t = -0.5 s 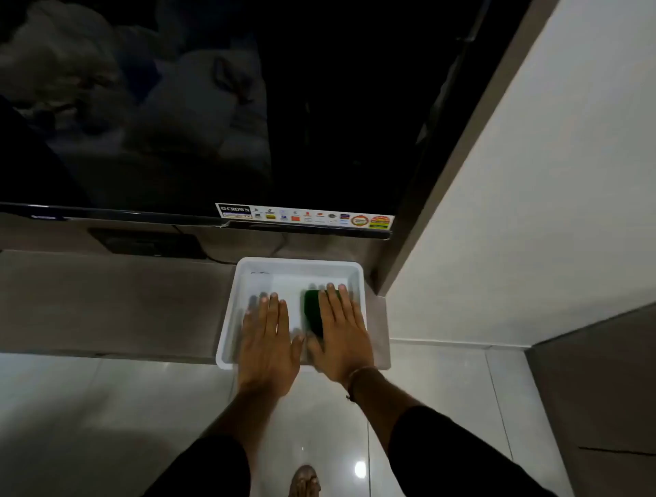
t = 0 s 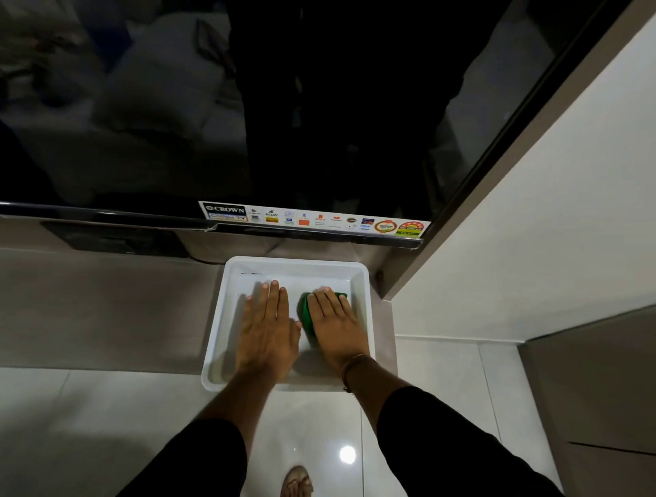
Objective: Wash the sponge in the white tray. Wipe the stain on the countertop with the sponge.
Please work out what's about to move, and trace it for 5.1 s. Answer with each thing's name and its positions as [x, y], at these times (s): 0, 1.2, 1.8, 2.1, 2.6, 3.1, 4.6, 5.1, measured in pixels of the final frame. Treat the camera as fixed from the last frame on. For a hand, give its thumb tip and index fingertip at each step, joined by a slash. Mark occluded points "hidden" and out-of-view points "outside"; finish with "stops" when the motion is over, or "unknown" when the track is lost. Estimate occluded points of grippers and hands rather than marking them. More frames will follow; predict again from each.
green sponge: [321, 314] outside outside outside outside outside outside outside
left hand: [297, 317]/[280, 284] outside outside outside outside outside outside outside
right hand: [314, 320]/[314, 288] outside outside outside outside outside outside outside

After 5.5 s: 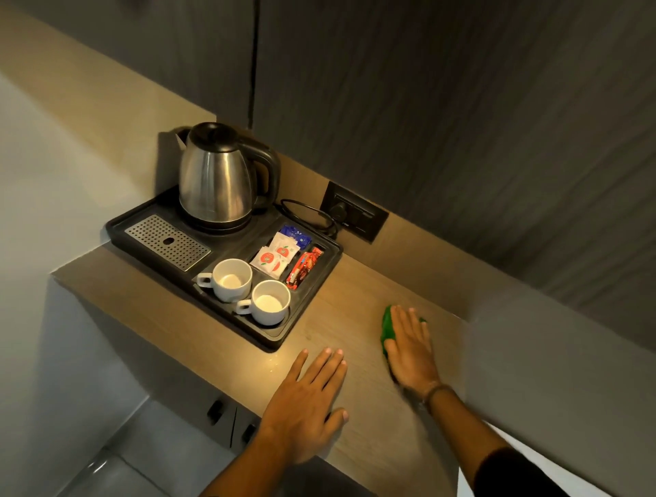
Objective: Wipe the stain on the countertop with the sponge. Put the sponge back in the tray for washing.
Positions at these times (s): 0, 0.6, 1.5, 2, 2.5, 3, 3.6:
green sponge: [400, 328] [411, 391] [384, 439] outside hidden hidden hidden
left hand: [350, 408]/[346, 360] [349, 409]/[345, 359] [269, 496]/[252, 413] outside unknown
right hand: [389, 340]/[396, 307] [406, 412]/[409, 368] [364, 458]/[375, 410] outside unknown

